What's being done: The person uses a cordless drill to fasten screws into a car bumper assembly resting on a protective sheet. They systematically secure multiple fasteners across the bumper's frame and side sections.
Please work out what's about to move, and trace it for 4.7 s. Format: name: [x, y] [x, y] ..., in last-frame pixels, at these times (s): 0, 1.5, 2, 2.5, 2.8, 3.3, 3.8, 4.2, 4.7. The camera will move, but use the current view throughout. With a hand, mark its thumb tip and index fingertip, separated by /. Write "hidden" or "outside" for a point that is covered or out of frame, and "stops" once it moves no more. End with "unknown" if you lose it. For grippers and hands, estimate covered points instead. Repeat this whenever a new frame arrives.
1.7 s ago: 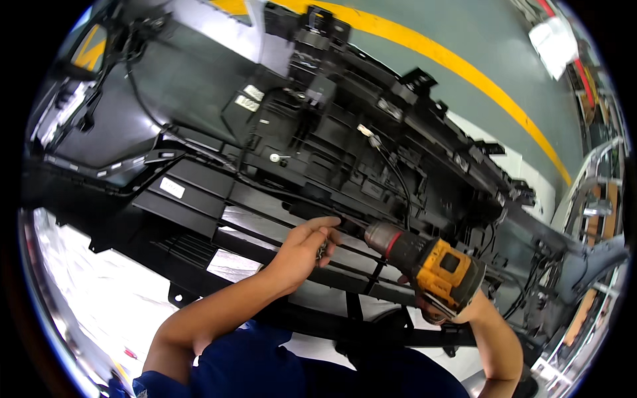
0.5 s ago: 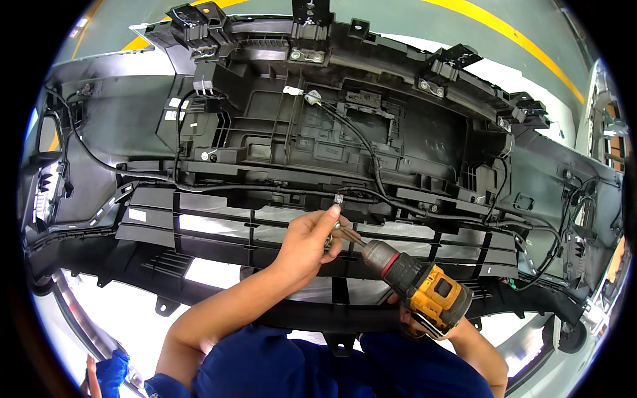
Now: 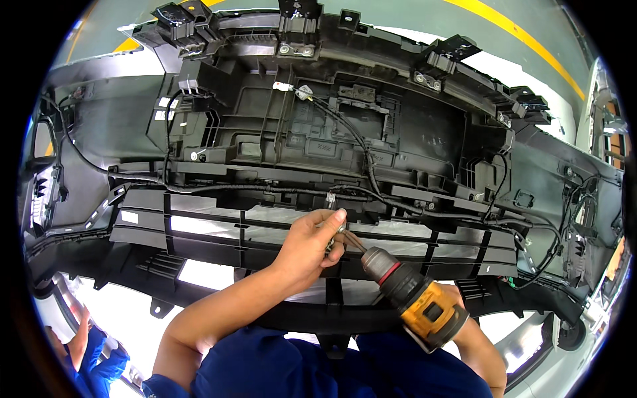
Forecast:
yellow and black cordless drill: [426, 308] [406, 214] [382, 241] [378, 232] [377, 246] [391, 206] [420, 242] [448, 281] [379, 286]
handful of small silver screws: [331, 244] hidden hidden [263, 223] hidden hidden hidden hidden [255, 245]
silver screw with washer: [341, 228] [346, 197] [328, 198] [322, 199] stops
left hand: [342, 209]/[346, 228] [331, 222]/[335, 205] [321, 234]/[336, 212] [268, 228]/[283, 219] [268, 216]/[281, 226] [284, 203]/[298, 221] [305, 189]/[315, 187] [277, 195]/[295, 189] [249, 207]/[261, 210]
right hand: [406, 326]/[404, 298] [404, 253]/[395, 222] [391, 267]/[394, 238] [383, 262]/[383, 228] [391, 265]/[387, 222] [405, 234]/[390, 212] [418, 217]/[406, 206] [392, 275]/[375, 252] [362, 315]/[357, 299]

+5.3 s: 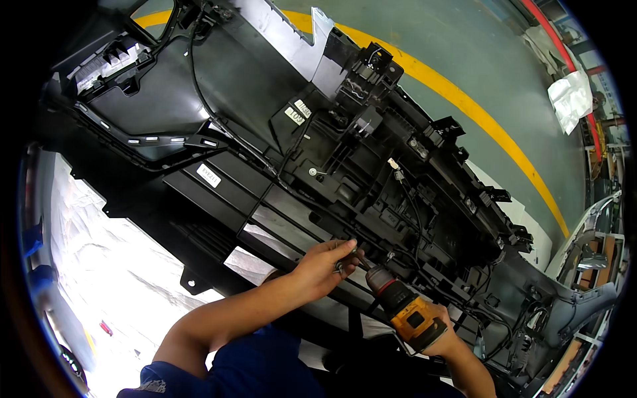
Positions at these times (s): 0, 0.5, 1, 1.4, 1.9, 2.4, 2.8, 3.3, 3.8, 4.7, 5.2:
yellow and black cordless drill: [411, 317] [413, 275] [395, 264] [375, 276] [382, 260] [376, 247] [379, 241] [370, 247] [380, 226] [438, 308] [434, 318]
silver screw with washer: [355, 250] [352, 224] [347, 221] [342, 225] [338, 219] [336, 211] [337, 214] hidden hidden hidden hidden
left hand: [353, 239]/[353, 247] [346, 233]/[347, 229] [332, 236]/[333, 230] [325, 240]/[329, 231] [326, 236]/[329, 222] [312, 237]/[319, 228] [312, 266]/[327, 262] [324, 274]/[340, 265] [322, 274]/[339, 253] [324, 230]/[364, 224] [324, 236]/[366, 229]
right hand: [399, 336]/[399, 318] [402, 305]/[395, 282] [387, 289]/[383, 270] [376, 302]/[371, 276] [381, 286]/[374, 259] [376, 271]/[374, 247] [379, 271]/[391, 245] [382, 262]/[382, 234] [391, 248]/[385, 223] [414, 328]/[404, 311] [418, 329]/[400, 307]

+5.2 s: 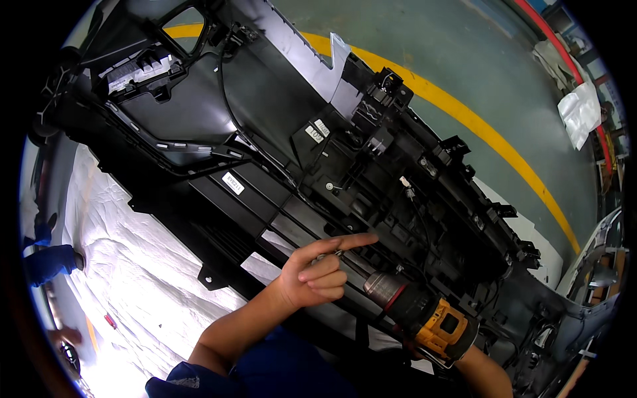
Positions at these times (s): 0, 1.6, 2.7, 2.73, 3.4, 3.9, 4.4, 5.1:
yellow and black cordless drill: [438, 327] [467, 318] [145, 169] [149, 165] [116, 53] [87, 52] [67, 66] [70, 61]
silver screw with washer: [338, 253] hidden [146, 100] [145, 98] [118, 74] [99, 87] [64, 100] [67, 93]
left hand: [335, 242]/[374, 237] [527, 204]/[523, 204] [133, 112]/[151, 110] [130, 112]/[149, 109] [108, 94]/[123, 79] [95, 98]/[105, 89] [67, 132]/[75, 119] [80, 123]/[80, 122]
right hand: [422, 338]/[405, 316] [464, 305]/[498, 284] [140, 178]/[149, 163] [140, 180]/[148, 167] [101, 104]/[115, 83] [76, 81]/[90, 65] [59, 86]/[70, 75] [61, 80]/[72, 73]

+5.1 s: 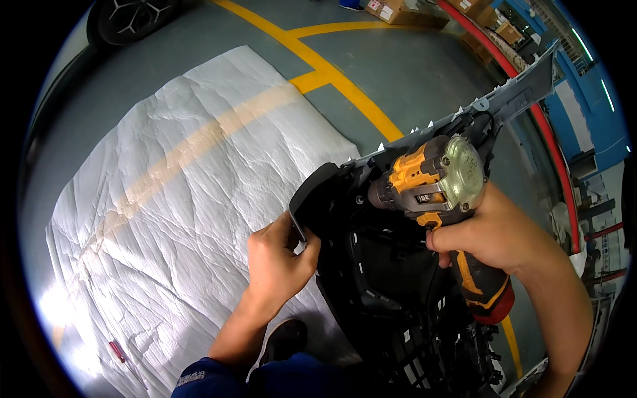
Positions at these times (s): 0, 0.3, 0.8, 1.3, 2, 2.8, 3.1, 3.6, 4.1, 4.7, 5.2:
yellow and black cordless drill: [434, 182] [429, 187] [430, 187] [428, 189] [415, 205] [482, 375] outside [441, 375] [440, 371] [441, 357] [486, 273]
silver screw with washer: hidden hidden hidden hidden hidden hidden [416, 306] [428, 270] [415, 273] [423, 267] [424, 233]
left hand: [308, 231]/[303, 225] [307, 230]/[304, 223] [307, 231]/[302, 228] [305, 231]/[303, 226] [295, 230]/[291, 232] [354, 364]/[356, 358] [440, 297]/[427, 309] [446, 250]/[442, 259] [426, 260]/[426, 267] [432, 253]/[429, 264] [424, 229]/[425, 231]
right hand: [436, 240]/[421, 212] [434, 240]/[420, 210] [432, 240]/[420, 219] [437, 236]/[428, 217] [430, 249]/[427, 237] [437, 389]/[443, 361] outside/[419, 397] [415, 391]/[428, 370] [416, 384]/[425, 371] [426, 366]/[435, 351] [469, 294]/[470, 271]

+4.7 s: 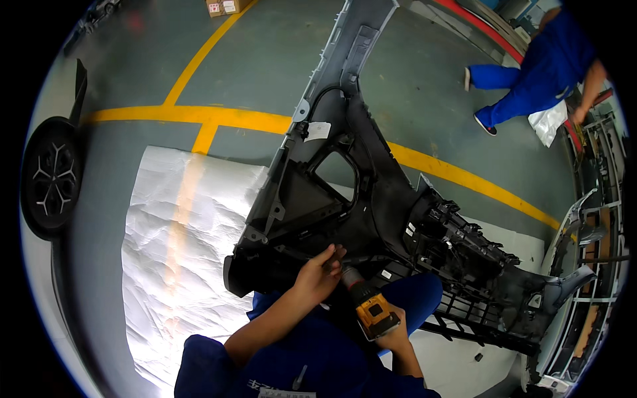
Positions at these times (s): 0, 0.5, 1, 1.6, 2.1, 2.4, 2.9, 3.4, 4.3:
yellow and black cordless drill: [372, 310] [383, 236] [354, 190] [347, 187] [345, 187] [365, 201] [382, 285] [383, 290] [383, 294]
silver screw with washer: [337, 250] [340, 213] [328, 211] stops
left hand: [331, 244]/[339, 247] [333, 214]/[336, 214] [304, 250]/[311, 248] [243, 254]/[233, 252] [235, 257]/[233, 252] [228, 263]/[223, 248] [293, 241]/[309, 248] [302, 235]/[314, 238] [311, 228]/[326, 230]
right hand: [361, 321]/[365, 308] [373, 260]/[370, 240] [362, 221]/[356, 211] [358, 216]/[355, 210] [361, 213]/[356, 206] [373, 227]/[370, 218] [364, 311]/[364, 288] [362, 315]/[363, 295] [368, 311]/[370, 295]

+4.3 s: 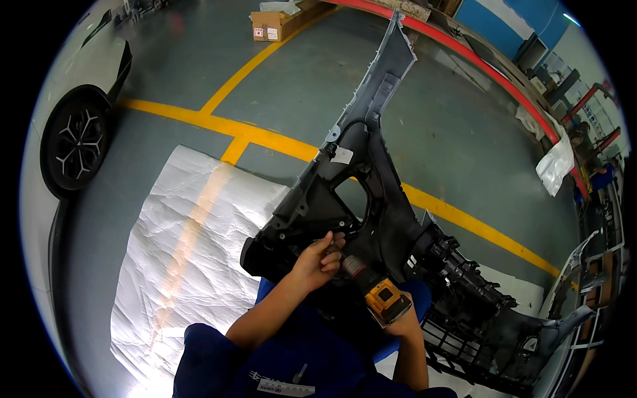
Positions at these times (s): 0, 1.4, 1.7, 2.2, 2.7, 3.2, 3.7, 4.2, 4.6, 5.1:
yellow and black cordless drill: [383, 298] [350, 154] [346, 155] [342, 157] [339, 161] [333, 166] [369, 187] [380, 283] [391, 290] [373, 294]
left hand: [327, 231]/[340, 236] [348, 192]/[344, 184] [309, 209]/[290, 201] [299, 222]/[277, 217] [298, 221]/[278, 217] [296, 222]/[277, 216] [298, 220]/[276, 212] [321, 176]/[297, 175] [310, 197]/[286, 197] [295, 223]/[270, 219]
right hand: [368, 312]/[371, 297] [356, 178]/[353, 175] [355, 180]/[355, 176] [351, 179]/[350, 176] [351, 182]/[349, 178] [351, 186]/[348, 180] [371, 213]/[368, 204] [367, 306]/[367, 288] [371, 311]/[372, 294] [359, 315]/[359, 298]

